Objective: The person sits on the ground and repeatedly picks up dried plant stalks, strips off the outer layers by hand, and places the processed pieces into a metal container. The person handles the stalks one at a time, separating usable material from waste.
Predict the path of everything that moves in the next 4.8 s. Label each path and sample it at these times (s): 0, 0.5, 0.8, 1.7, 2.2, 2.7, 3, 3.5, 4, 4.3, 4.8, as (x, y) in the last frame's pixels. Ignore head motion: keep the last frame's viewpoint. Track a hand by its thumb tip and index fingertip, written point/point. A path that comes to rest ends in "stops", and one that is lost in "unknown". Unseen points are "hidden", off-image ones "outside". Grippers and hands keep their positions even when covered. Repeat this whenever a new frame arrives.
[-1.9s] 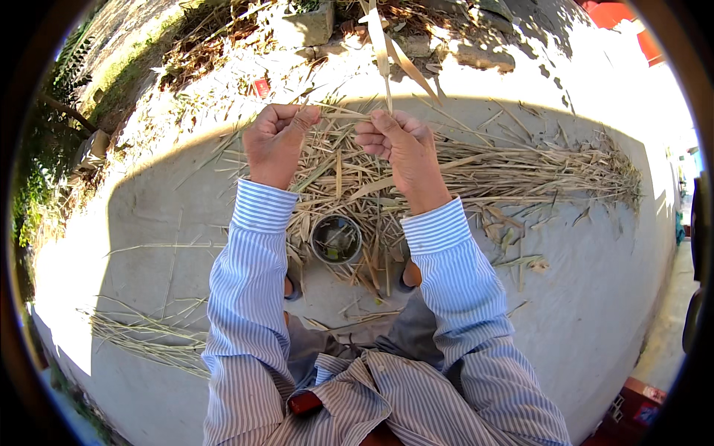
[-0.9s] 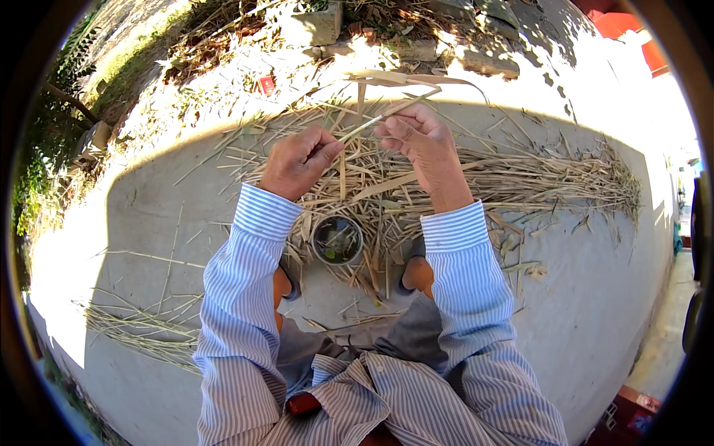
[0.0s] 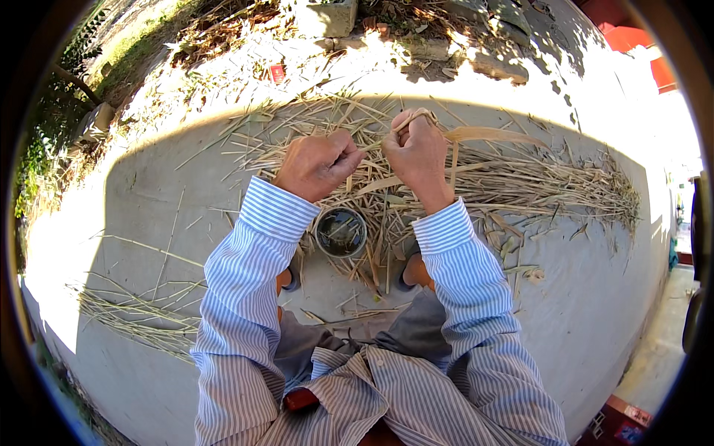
long thin dried stalk: (366, 148) (223, 221) (195, 213) (194, 176) (177, 228) (132, 293) hidden hidden hidden hidden hidden
left hand: (357, 154)/(344, 153) (336, 172)/(320, 161) (307, 163)/(297, 150) (167, 200)/(166, 194) (134, 255)/(130, 247) (120, 325)/(114, 315) (182, 350)/(179, 349) (206, 213)/(199, 203) (335, 216)/(334, 206) (339, 251)/(337, 228) (330, 234)/(330, 227)
right hand: (402, 132)/(407, 126) (371, 155)/(356, 140) (330, 154)/(326, 138) (464, 116)/(463, 112) (413, 153)/(415, 152) (213, 322)/(185, 294) (346, 214)/(332, 172) (465, 265)/(472, 260) (448, 250)/(450, 249) (450, 252)/(451, 252) (477, 217)/(476, 217)

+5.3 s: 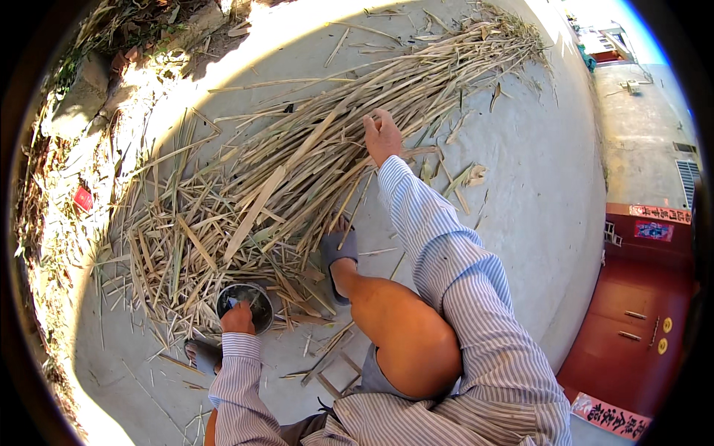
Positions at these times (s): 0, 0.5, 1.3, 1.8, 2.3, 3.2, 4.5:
long thin dried stalk: (377, 114) (397, 114) (216, 161) (187, 181) (148, 249) (144, 273) (107, 316)
left hand: (245, 315)/(244, 310) (160, 278)/(156, 273) (62, 306)/(53, 313) (75, 264)/(50, 253) (102, 371)/(86, 366) (58, 370)/(62, 363) (97, 364)/(81, 362)
right hand: (368, 119)/(375, 118) (395, 110)/(405, 104) (283, 90)/(278, 98) (194, 150)/(197, 157) (209, 157)/(207, 169) (175, 220)/(183, 220) (143, 235)/(160, 244)

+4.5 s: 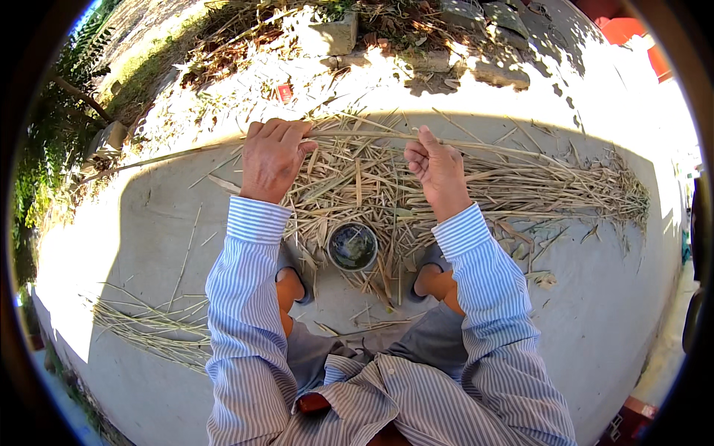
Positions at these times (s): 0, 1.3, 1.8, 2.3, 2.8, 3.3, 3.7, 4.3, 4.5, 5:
long thin dried stalk: (363, 134) (383, 145) (393, 127) (385, 136) (395, 131) (386, 138) (381, 144) (391, 126) (384, 135) (379, 136)
left hand: (311, 142)/(303, 128) (311, 120)/(294, 115) (289, 152)/(278, 137) (307, 113)/(301, 118) (276, 152)/(269, 149) (350, 155)/(342, 148) (326, 133)/(304, 119) (263, 155)/(255, 150) (346, 149)/(337, 140) (350, 150)/(341, 145)
right hand: (425, 129)/(417, 141) (422, 126)/(419, 147) (455, 113)/(441, 124) (428, 122)/(421, 135) (456, 112)/(450, 124) (436, 114)/(432, 130) (425, 121)/(422, 134) (476, 110)/(465, 121) (424, 120)/(416, 131) (428, 120)/(423, 130)

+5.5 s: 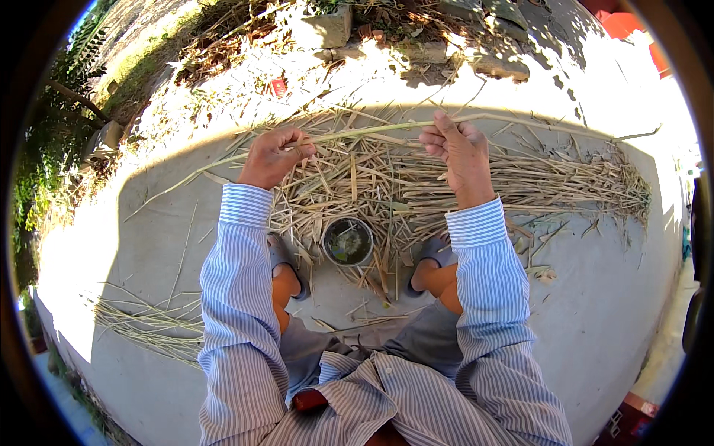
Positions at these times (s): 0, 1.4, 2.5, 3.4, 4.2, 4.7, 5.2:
long thin dried stalk: (368, 130) (383, 132) (358, 130) (356, 136) (345, 131) (339, 127) (342, 119)
left hand: (310, 152)/(305, 144) (347, 143)/(340, 138) (347, 141)/(342, 131) (312, 111)/(310, 109) (258, 91)/(253, 93) (301, 142)/(290, 136) (267, 143)/(259, 140)
right hand: (440, 112)/(434, 123) (394, 132)/(389, 138) (422, 108)/(409, 118) (438, 108)/(429, 120) (429, 109)/(417, 118) (443, 104)/(436, 112) (478, 101)/(468, 110)

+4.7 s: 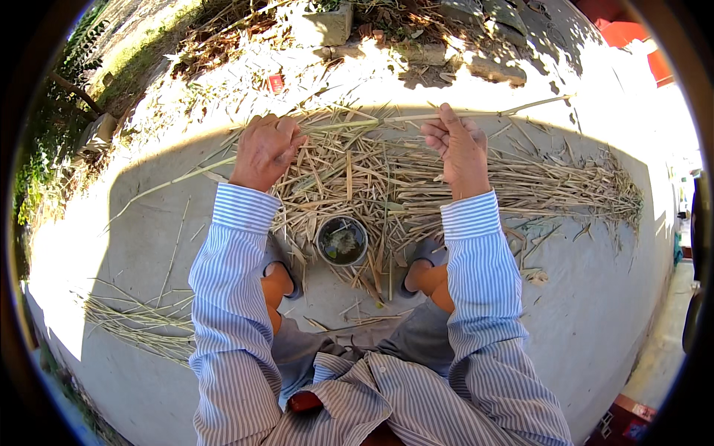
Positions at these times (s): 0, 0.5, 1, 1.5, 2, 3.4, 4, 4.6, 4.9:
long thin dried stalk: (340, 125) (344, 118) (355, 139) (351, 145) (328, 137) (294, 149) (314, 139) (259, 169) (259, 174)
left hand: (301, 139)/(289, 133) (266, 139)/(257, 136) (293, 121)/(276, 110) (274, 91)/(274, 97) (313, 147)/(309, 145) (240, 97)/(230, 97) (310, 147)/(304, 141) (349, 143)/(344, 133) (340, 148)/(338, 146)
right hand: (446, 106)/(438, 114) (480, 104)/(469, 113) (448, 109)/(438, 117) (417, 118)/(414, 126) (417, 110)/(411, 118) (399, 120)/(392, 126) (416, 110)/(406, 114) (391, 121)/(375, 129) (375, 121)/(366, 129)

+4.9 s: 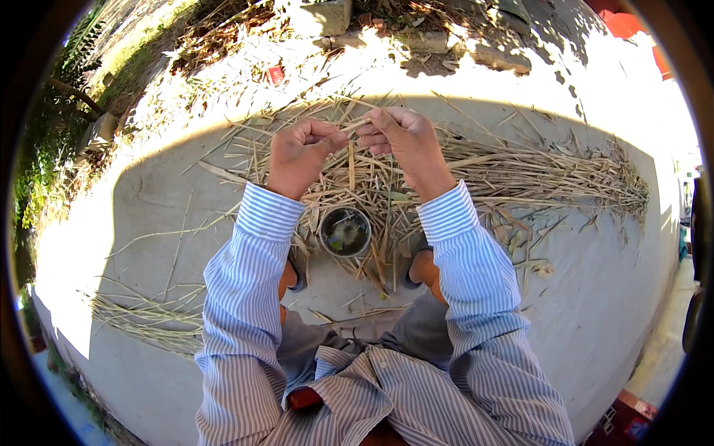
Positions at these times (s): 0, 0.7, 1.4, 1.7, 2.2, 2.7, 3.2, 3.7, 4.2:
long thin dried stalk: (259, 164) (285, 184) (173, 230) (172, 269) hidden hidden hidden hidden hidden
long thin dried stalk: hidden hidden hidden hidden hidden hidden (488, 216) (479, 132) (507, 139)
left hand: (342, 137)/(340, 135) (301, 141)/(292, 127) (221, 199)/(216, 195) (162, 277)/(160, 275) (206, 244)/(200, 233) (330, 217)/(332, 201) (338, 236)/(345, 222) (335, 243)/(339, 240) (406, 161)/(417, 141)
right hand: (378, 109)/(368, 118) (394, 108)/(385, 114) (349, 129)/(352, 129) (392, 127)/(395, 124) (479, 227)/(479, 231) (438, 240)/(438, 245) (473, 221)/(472, 221) (483, 129)/(478, 129) (501, 131)/(488, 133)

